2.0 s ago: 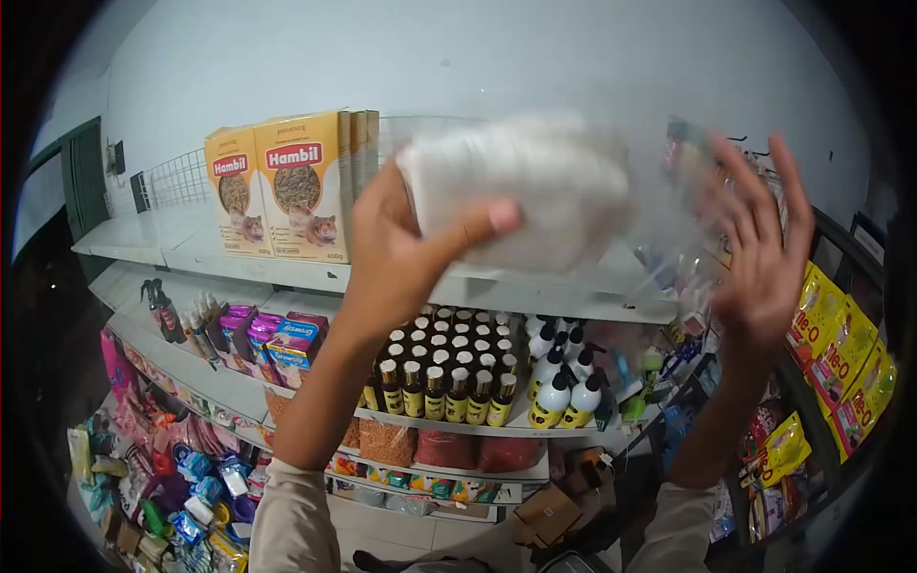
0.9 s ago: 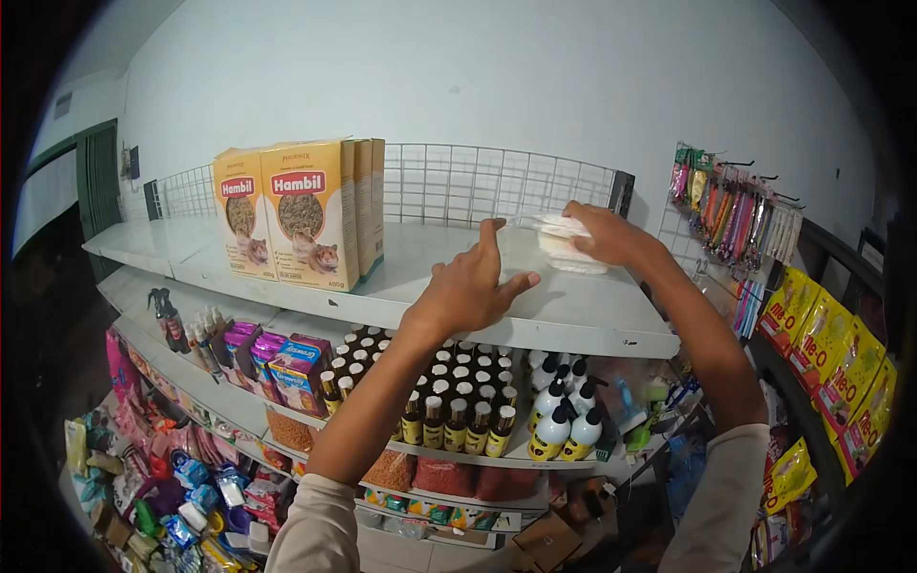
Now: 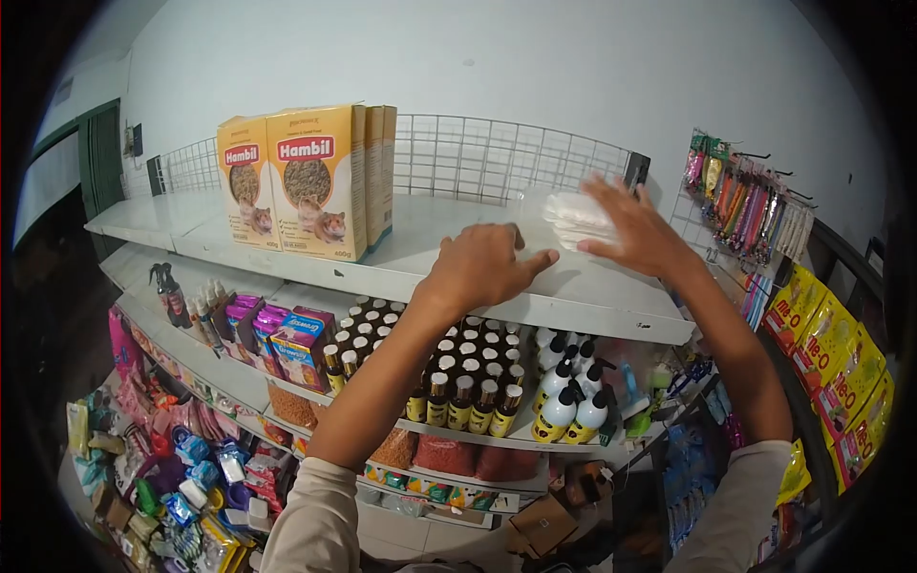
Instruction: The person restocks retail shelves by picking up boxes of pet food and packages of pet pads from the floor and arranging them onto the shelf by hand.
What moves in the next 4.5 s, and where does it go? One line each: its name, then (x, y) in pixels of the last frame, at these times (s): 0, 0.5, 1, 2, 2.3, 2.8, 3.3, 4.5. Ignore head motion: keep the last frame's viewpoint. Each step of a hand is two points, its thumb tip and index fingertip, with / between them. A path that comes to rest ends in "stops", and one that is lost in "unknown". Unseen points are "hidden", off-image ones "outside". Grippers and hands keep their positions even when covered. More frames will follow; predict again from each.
white pads in clear bags: (576, 222) hidden hidden hidden hidden hidden hidden (593, 238)
white pads in clear bags: hidden hidden (255, 512) (255, 512) (257, 512) (256, 516) (234, 500) (299, 453)
left hand: (550, 256)/(511, 254) (327, 412)/(326, 410) (253, 504)/(258, 505) (269, 537)/(275, 541) (270, 542)/(268, 543) (252, 522)/(255, 526) (223, 500)/(232, 506) (211, 489)/(191, 396)
right hand: (592, 235)/(594, 190) (490, 474)/(473, 465) (271, 467)/(266, 480) (276, 512)/(283, 510) (258, 506)/(258, 496) (263, 504)/(261, 502) (233, 487)/(227, 485) (326, 461)/(315, 424)

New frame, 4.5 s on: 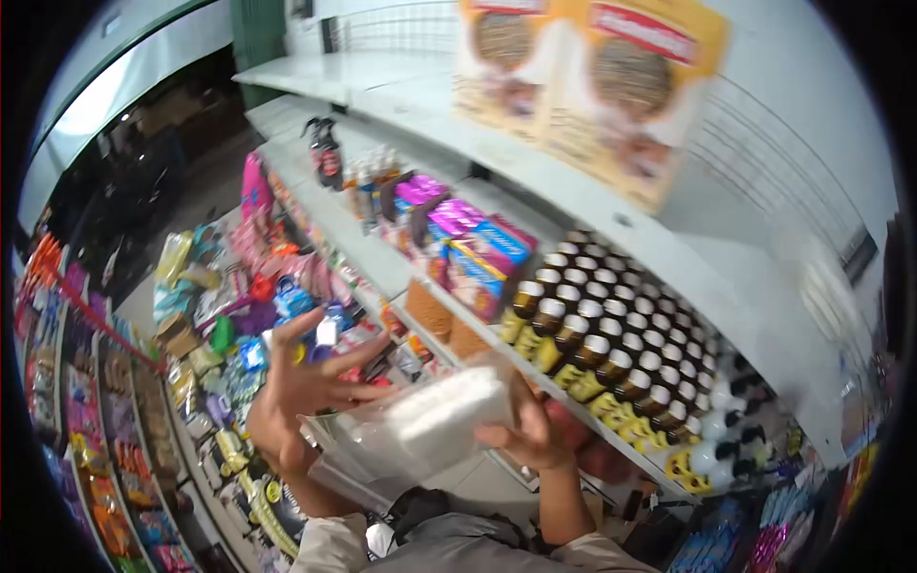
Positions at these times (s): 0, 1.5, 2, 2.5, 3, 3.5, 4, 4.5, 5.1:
white pads in clear bags: (828, 294) (828, 294) (828, 294) (828, 294) (828, 294) (827, 317) (824, 319) (815, 309) (816, 311)
white pads in clear bags: (447, 411) (853, 298) (862, 316) (867, 319) (872, 325) (860, 304) (856, 300) (844, 284) (852, 298)
left hand: (319, 460)/(327, 308) (791, 247)/(803, 211) (825, 324)/(856, 262) (834, 349)/(855, 274) (832, 341)/(857, 255) (832, 356)/(866, 264) (826, 333)/(858, 264) (830, 340)/(857, 262) (837, 347)/(869, 260)
right hand: (479, 435)/(477, 376) (856, 334)/(863, 284) (854, 333)/(863, 281) (866, 322)/(865, 281) (881, 337)/(886, 284) (882, 296)/(844, 267) (884, 287)/(851, 239) (864, 250)/(828, 223) (883, 264)/(851, 250)

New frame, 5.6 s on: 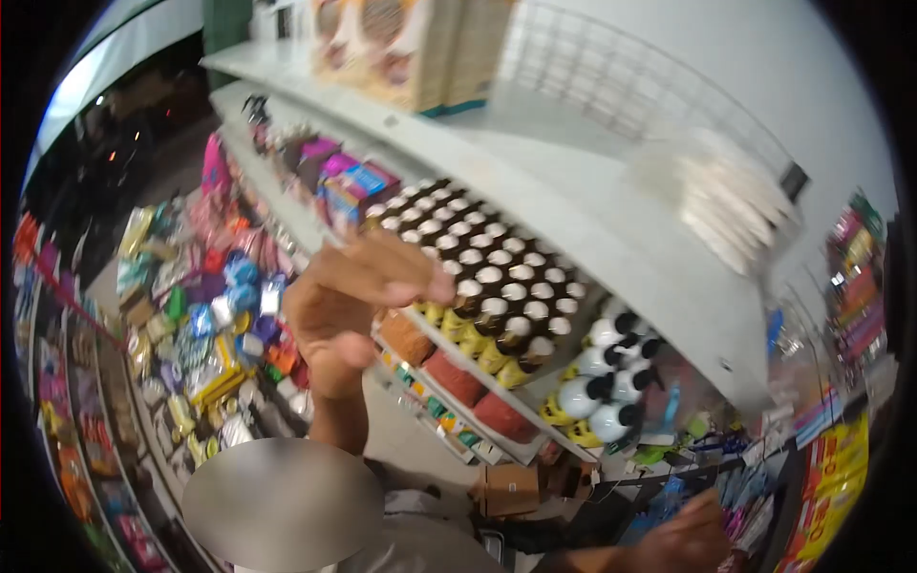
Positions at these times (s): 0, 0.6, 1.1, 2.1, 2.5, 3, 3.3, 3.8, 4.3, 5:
white pad in clear zip bag: hidden (247, 340) (247, 340) (247, 334) (246, 317) (219, 281) (208, 266) (256, 254) (591, 427) (765, 178)
white pad in clear zip bag: hidden (264, 296) (264, 296) (271, 305) (250, 297) (222, 275) (210, 274) (262, 281) (578, 484) (777, 155)
left hand: (372, 351)/(411, 291) (189, 324)/(198, 327) (211, 344)/(221, 348) (250, 351)/(250, 353) (234, 331)/(238, 331) (195, 288)/(208, 287) (196, 276)/(196, 275) (247, 272)/(247, 251) (526, 470)/(501, 359) (709, 271)/(668, 135)
right hand: (727, 479)/(765, 475) (286, 288)/(284, 301) (281, 289)/(273, 294) (275, 309)/(284, 311) (264, 305)/(264, 299) (230, 299)/(231, 281) (218, 281)/(231, 265) (278, 278)/(304, 248) (582, 518)/(639, 428) (760, 155)/(780, 136)

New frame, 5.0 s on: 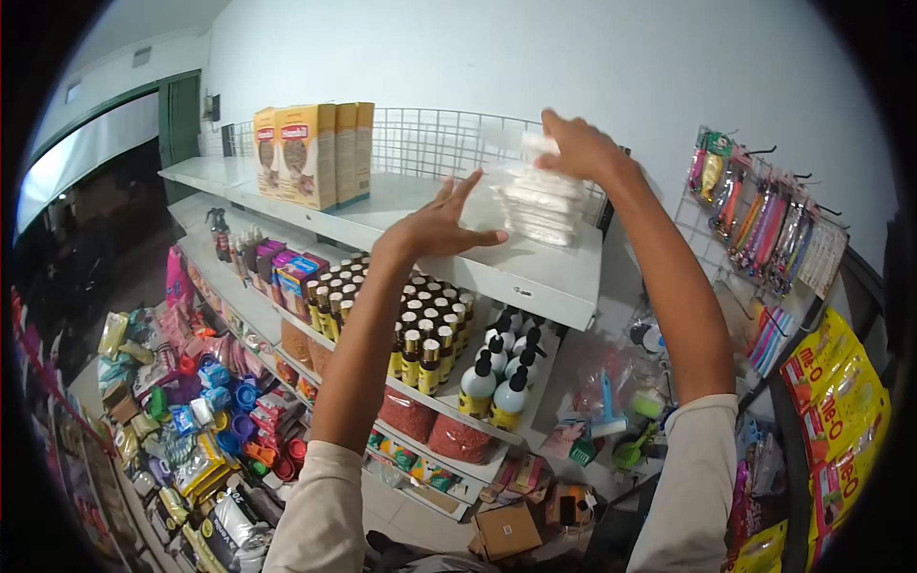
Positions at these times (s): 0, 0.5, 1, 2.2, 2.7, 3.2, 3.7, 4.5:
left hand: (505, 243)/(468, 175) (504, 242)/(461, 176) (424, 214)/(410, 184) (208, 436)/(215, 437) (224, 470)/(233, 472) (263, 471)/(270, 476) (283, 501)/(288, 503) (284, 482)/(286, 491)
right hand: (534, 155)/(556, 132) (520, 154)/(553, 135) (572, 238)/(571, 185) (281, 392)/(283, 401) (264, 411)/(267, 420) (270, 459)/(273, 461) (283, 458)/(276, 453) (295, 464)/(299, 464)

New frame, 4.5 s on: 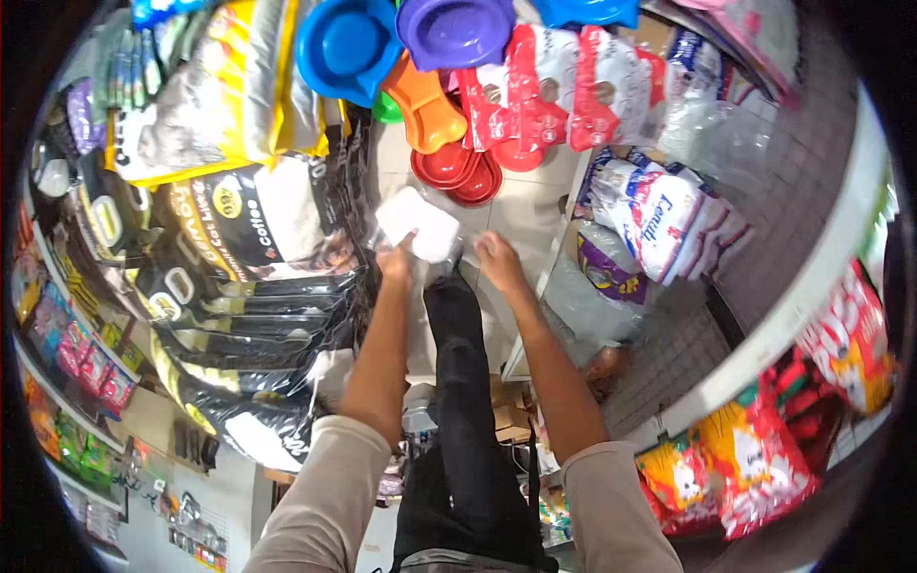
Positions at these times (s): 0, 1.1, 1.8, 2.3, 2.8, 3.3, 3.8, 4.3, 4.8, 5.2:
white pad in clear zip bag: (417, 225) outside outside outside outside outside outside outside outside outside
right hand: (475, 243)/(482, 231) outside outside outside outside outside outside outside outside outside

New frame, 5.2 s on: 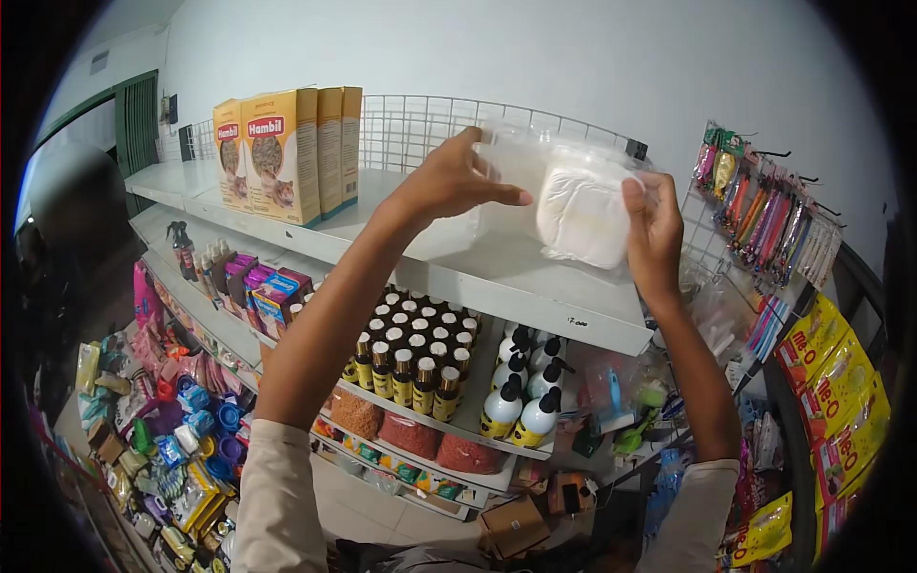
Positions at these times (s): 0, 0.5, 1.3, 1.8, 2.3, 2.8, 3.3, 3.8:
left hand: (532, 192)/(484, 150) (513, 185)/(471, 184) (487, 66)/(478, 106) (472, 73)/(463, 107) (233, 353)/(256, 346) (136, 454)/(144, 452) (140, 450)/(148, 449) (139, 447)/(146, 448)
right hand: (634, 181)/(635, 175) (605, 202)/(634, 175) (617, 211)/(638, 187) (630, 211)/(647, 186) (721, 444)/(723, 406) (250, 431)/(251, 435) (255, 411)/(253, 421) (202, 417)/(202, 422)

